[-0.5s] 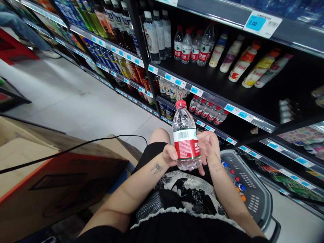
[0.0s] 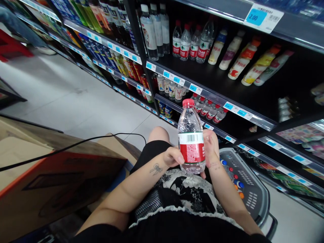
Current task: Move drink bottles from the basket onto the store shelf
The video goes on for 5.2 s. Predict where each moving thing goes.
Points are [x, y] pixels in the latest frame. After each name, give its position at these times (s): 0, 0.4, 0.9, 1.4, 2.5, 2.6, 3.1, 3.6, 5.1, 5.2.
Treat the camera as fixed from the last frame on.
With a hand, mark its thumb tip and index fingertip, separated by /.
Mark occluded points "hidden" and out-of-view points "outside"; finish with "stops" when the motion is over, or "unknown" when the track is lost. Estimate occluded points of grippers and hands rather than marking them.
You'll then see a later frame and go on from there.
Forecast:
small red-capped water bottle: [191, 138] [192, 138] [190, 136] [198, 132] [190, 159] [190, 159] [190, 159] [189, 159] [199, 152] [200, 153]
left hand: [185, 161]/[212, 146] [186, 162]/[211, 146] [185, 160]/[212, 141] [202, 157]/[207, 144] [180, 132]/[190, 133] [181, 132]/[189, 134] [181, 132]/[192, 132] [181, 132]/[190, 133] [191, 139]/[192, 131] [194, 143]/[192, 131]
right hand: [209, 134]/[197, 132] [209, 134]/[196, 132] [211, 138]/[210, 133] [193, 159]/[214, 146] [208, 183]/[180, 166] [207, 183]/[182, 165] [206, 185]/[182, 165] [207, 186]/[180, 165] unknown

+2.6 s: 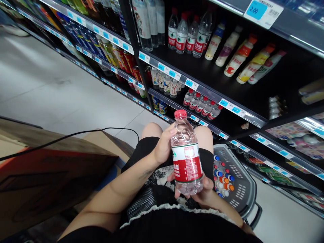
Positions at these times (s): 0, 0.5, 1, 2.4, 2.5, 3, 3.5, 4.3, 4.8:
small red-capped water bottle: [186, 155] [186, 156] [186, 155] [196, 148] [196, 149] [184, 140] [182, 138] [176, 44] [168, 36]
left hand: [177, 127]/[186, 129] [178, 128]/[189, 128] [178, 127]/[186, 129] [187, 135]/[188, 126] [190, 139]/[189, 127] [185, 130]/[187, 121] [163, 123]/[160, 118] [155, 122]/[151, 120] [153, 121]/[150, 119]

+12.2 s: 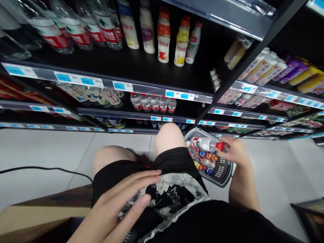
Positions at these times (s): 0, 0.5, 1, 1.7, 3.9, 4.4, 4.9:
taller red-capped water bottle: [207, 144] [197, 161] [200, 180] [177, 184] [167, 173] [173, 200] [166, 173]
right hand: [216, 149]/[222, 149] [225, 138]/[221, 146] [245, 149]/[230, 148] [189, 130]/[177, 130] [165, 183]/[164, 150] [195, 157]/[167, 149] [163, 162]/[162, 144]

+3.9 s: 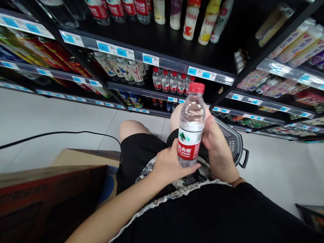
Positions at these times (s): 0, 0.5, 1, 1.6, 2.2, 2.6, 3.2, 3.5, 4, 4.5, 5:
taller red-capped water bottle: [191, 126] [199, 139] [189, 129] [194, 128] [172, 119] [172, 107] [137, 3] outside [135, 6] stops
left hand: [199, 166]/[184, 147] [188, 172]/[208, 169] [202, 170]/[190, 139] [204, 177]/[190, 139] [180, 140]/[169, 122] [138, 123]/[130, 115] [128, 116]/[128, 116] [125, 116]/[125, 116] [123, 116]/[123, 116] stops
right hand: [200, 115]/[192, 103] [224, 105]/[196, 102] [190, 114]/[186, 107] [199, 119]/[189, 107] [172, 111]/[166, 108] [167, 105]/[170, 101] [129, 13]/outside [120, 2]/outside [129, 28]/[144, 17] [131, 30]/[144, 15] [132, 26]/[144, 19]

